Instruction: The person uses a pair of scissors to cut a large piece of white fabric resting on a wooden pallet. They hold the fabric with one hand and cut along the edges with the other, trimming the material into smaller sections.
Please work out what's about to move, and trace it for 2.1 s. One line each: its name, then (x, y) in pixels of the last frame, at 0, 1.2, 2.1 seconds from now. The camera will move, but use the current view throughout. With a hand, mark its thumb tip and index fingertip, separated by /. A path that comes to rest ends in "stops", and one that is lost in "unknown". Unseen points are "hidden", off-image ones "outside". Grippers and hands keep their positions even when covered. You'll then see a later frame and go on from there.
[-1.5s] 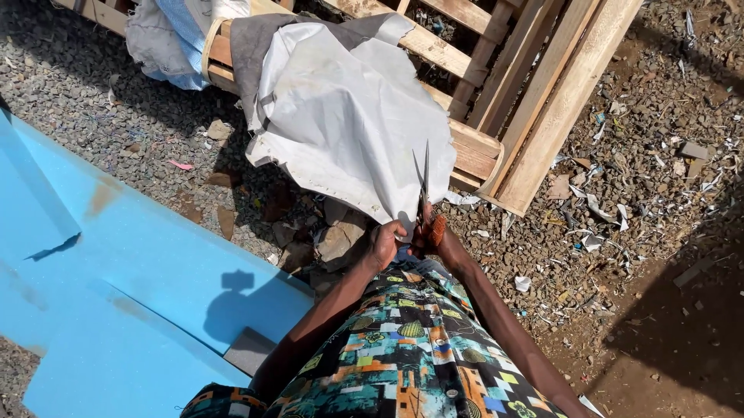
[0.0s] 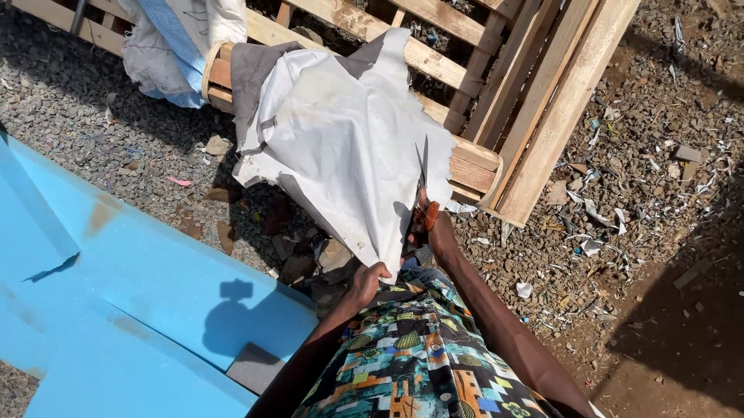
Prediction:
scissors with orange handles: (424, 194) (431, 159) (445, 151)
large white and grey fabric: (343, 139) (336, 151) (348, 164)
left hand: (397, 261)/(390, 279) (364, 292)/(364, 299) (355, 301)/(359, 301)
right hand: (423, 198)/(420, 225) (433, 153)/(423, 187) (451, 136)/(432, 175)

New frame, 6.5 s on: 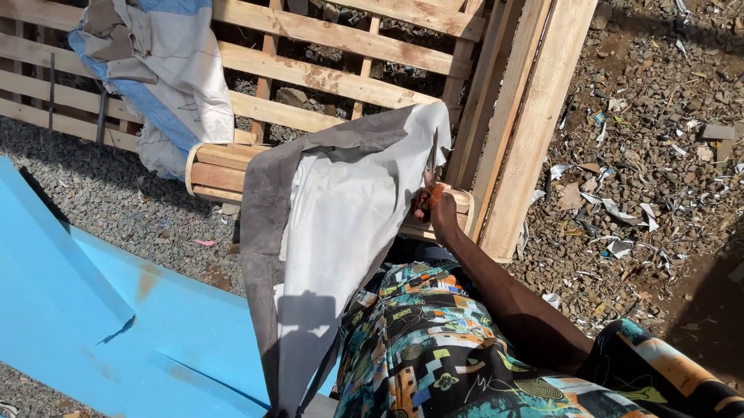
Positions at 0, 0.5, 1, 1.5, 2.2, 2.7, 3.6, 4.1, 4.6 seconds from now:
scissors with orange handles: (431, 186) (415, 195) (420, 209) (416, 213) (423, 210) (431, 208) (438, 200) (431, 189) (428, 194)
large white and grey fabric: hidden (329, 175) (343, 178) (338, 188) (333, 187) (330, 193) stops
right hand: (425, 174)/(424, 202) (410, 205)/(413, 231) (416, 222)/(412, 250) (413, 215)/(401, 247) (416, 213)/(406, 242) (419, 226)/(415, 234) (427, 205)/(424, 228) (424, 195)/(416, 218) (413, 204)/(421, 217)

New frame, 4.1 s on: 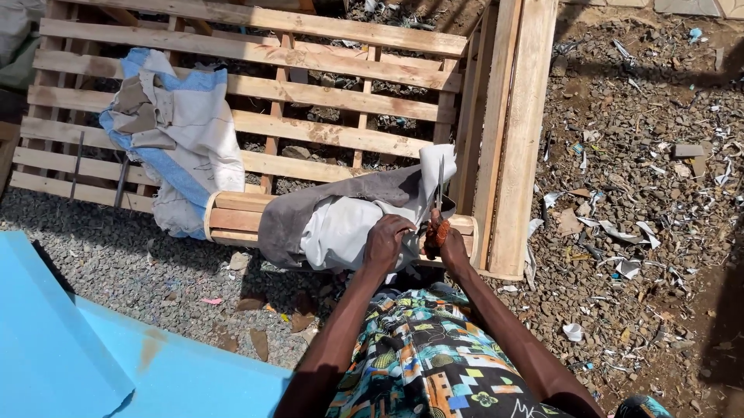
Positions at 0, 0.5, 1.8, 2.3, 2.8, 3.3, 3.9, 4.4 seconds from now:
scissors with orange handles: (438, 209) (436, 211) (435, 188) (431, 187) (432, 192) (432, 192) (427, 181) (453, 206)
large white and grey fabric: (343, 221) (344, 220) (367, 220) (375, 224) (371, 220) (357, 203) (350, 204) (384, 219)
small grey fabric offcut: hidden hidden (426, 124) (425, 145) (436, 154) (445, 161) (450, 168) hidden
left hand: (406, 222)/(410, 223) (398, 228)/(405, 226) (425, 137)/(427, 145) (435, 113)/(437, 143) (433, 141)/(430, 153) (446, 162)/(434, 170) (459, 183)/(446, 193) (412, 182)/(407, 167)
right hand: (433, 214)/(427, 238) (424, 221)/(432, 235) (420, 221)/(443, 207) (417, 218)/(440, 189) (409, 206)/(440, 199) (435, 212)/(444, 201) (440, 222)/(444, 220) (448, 232)/(451, 241)

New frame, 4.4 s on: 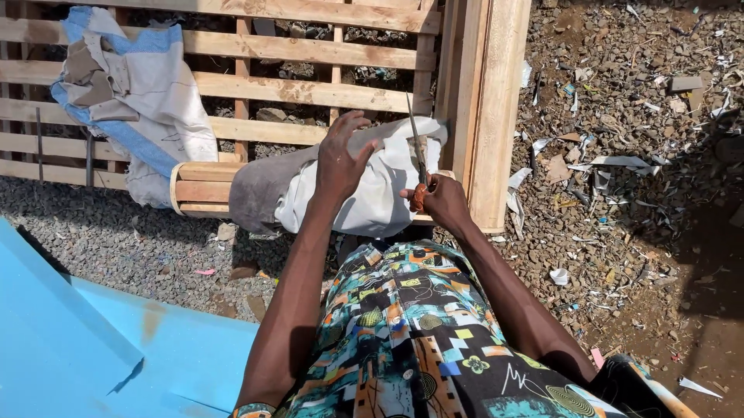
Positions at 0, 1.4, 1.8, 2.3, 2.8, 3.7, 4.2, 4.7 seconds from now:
scissors with orange handles: (420, 165) (408, 195) (403, 194) (381, 162) (328, 69) (359, 173) outside (335, 18)
large white and grey fabric: (349, 183) (296, 195) (165, 213) (156, 249) (214, 217) (251, 185) (203, 83) (202, 69)
left hand: (375, 142)/(369, 125) (186, 196)/(199, 183) outside outside (13, 308)/(30, 286) (234, 221)/(237, 244) unknown
right hand: (415, 193)/(420, 202) (396, 227)/(411, 227) (389, 216)/(400, 212) (373, 175)/(364, 175) (325, 110)/(329, 98) (351, 198)/(368, 195) (289, 3)/(299, 1) (322, 52)/(322, 26)

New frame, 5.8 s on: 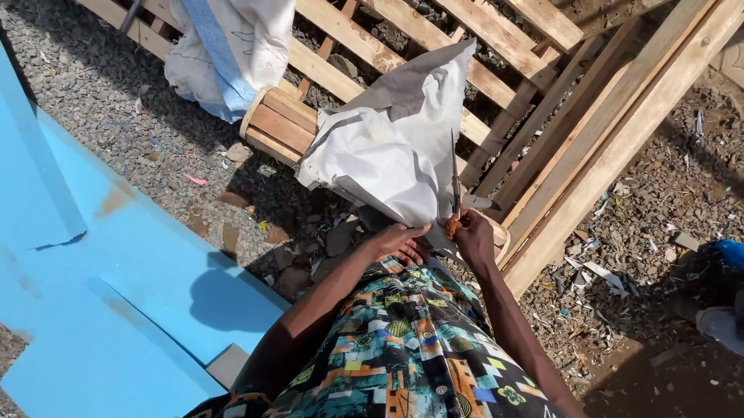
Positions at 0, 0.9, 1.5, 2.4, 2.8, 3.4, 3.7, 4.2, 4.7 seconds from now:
scissors with orange handles: (456, 200) (512, 281) (489, 309) (460, 285) (457, 280) (454, 280) (451, 279) (446, 274) (441, 258)
large white and grey fabric: (393, 145) (412, 165) (409, 161) (411, 167) (409, 168) (407, 167) stops
left hand: (428, 225)/(425, 246) (441, 247)/(427, 240) (450, 245)/(443, 242) (452, 254)/(444, 258) (452, 254)/(446, 262) (442, 263)/(439, 267) (430, 262)/(433, 252) (434, 263)/(421, 263) (433, 266)/(424, 271)
right hand: (446, 222)/(448, 223) (507, 295)/(505, 312) (503, 324)/(490, 349) (456, 299)/(444, 323) (450, 301)/(443, 317) (454, 289)/(446, 316) (454, 287)/(439, 312) (448, 284)/(438, 307) (439, 276)/(435, 285)

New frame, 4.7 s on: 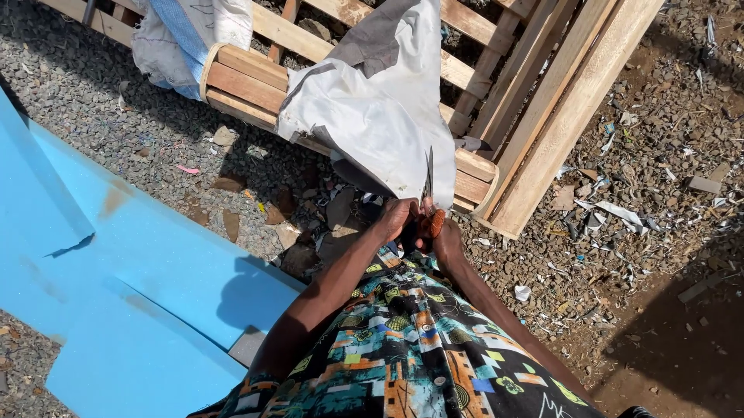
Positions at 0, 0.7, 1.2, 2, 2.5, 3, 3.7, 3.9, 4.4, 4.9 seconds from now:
scissors with orange handles: (429, 200) (437, 183) (439, 187) (443, 181) (445, 175) (448, 168) (454, 164) (456, 159) (447, 153) (444, 155)
large white and grey fabric: (375, 104) (384, 103) (389, 111) (392, 121) (389, 124) (387, 127) (388, 131) (387, 134) (379, 144) (377, 153)
left hand: (421, 208)/(413, 215) (403, 210)/(405, 216) (416, 229)/(408, 230) (393, 250)/(397, 247) (383, 256)/(377, 247) (374, 259)/(372, 261) (359, 251)/(361, 261) (355, 260)/(349, 268) (345, 260)/(333, 268) (336, 283)/(312, 293)
right hand: (429, 218)/(427, 229) (430, 196)/(422, 214) (437, 193)/(425, 216) (439, 191)/(429, 211) (437, 180)/(429, 202) (450, 178)/(438, 192) (450, 169)/(441, 183) (447, 161)/(437, 181) (445, 148)/(435, 172) (442, 155)/(432, 174)

